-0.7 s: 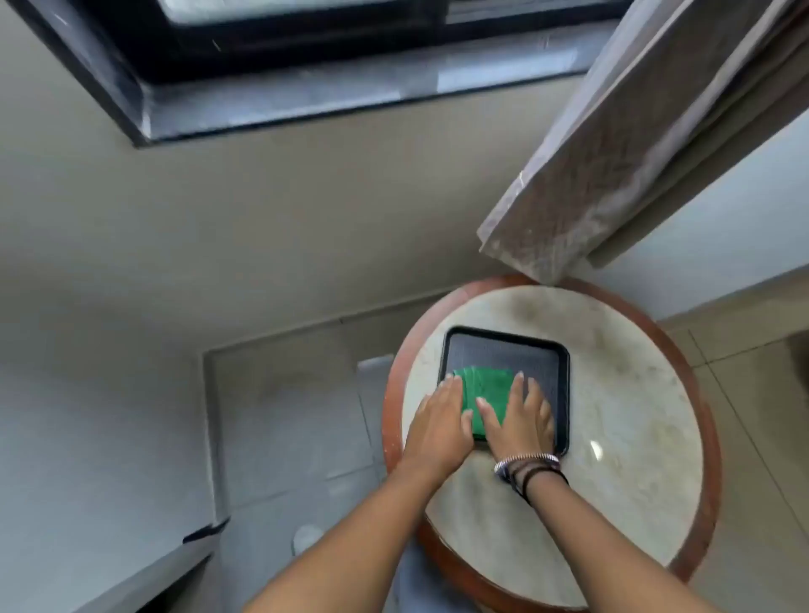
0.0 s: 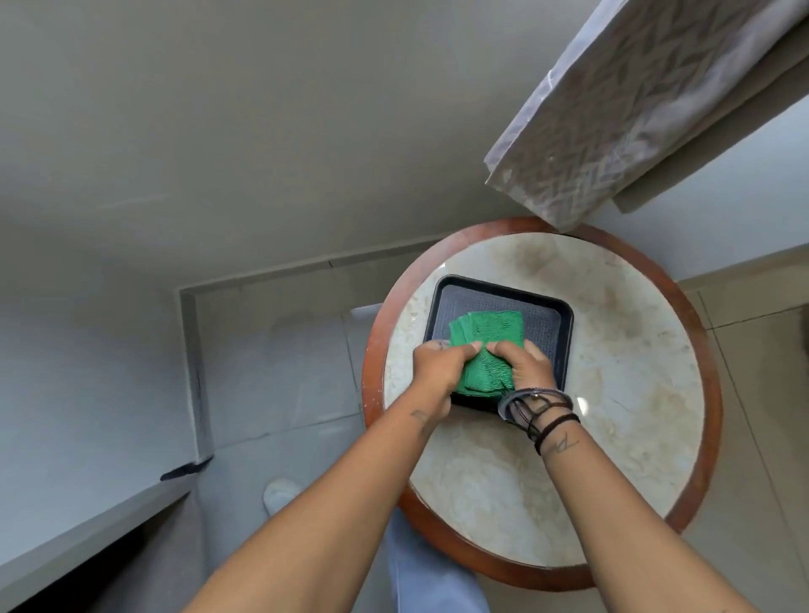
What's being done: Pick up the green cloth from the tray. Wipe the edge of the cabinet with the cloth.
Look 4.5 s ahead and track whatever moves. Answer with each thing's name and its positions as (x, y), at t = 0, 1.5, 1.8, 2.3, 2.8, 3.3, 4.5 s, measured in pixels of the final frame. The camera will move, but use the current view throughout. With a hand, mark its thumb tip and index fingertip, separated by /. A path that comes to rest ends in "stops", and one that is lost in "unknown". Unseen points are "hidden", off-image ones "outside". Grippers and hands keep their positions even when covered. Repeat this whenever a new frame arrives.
green folded cloth: (485, 350) (217, 392) (204, 346) (193, 361) (184, 362) (192, 393) (196, 418)
left hand: (481, 350)/(473, 349) (146, 378)/(130, 339) (150, 371)/(139, 335) (149, 370)/(139, 334) (156, 378)/(139, 334) (155, 379)/(138, 334) (161, 375)/(137, 335)
right hand: (488, 349)/(490, 344) (225, 365)/(221, 375) (214, 326)/(211, 331) (178, 367)/(196, 356) (177, 355)/(182, 351) (187, 382)/(192, 379) (183, 415)/(197, 407)

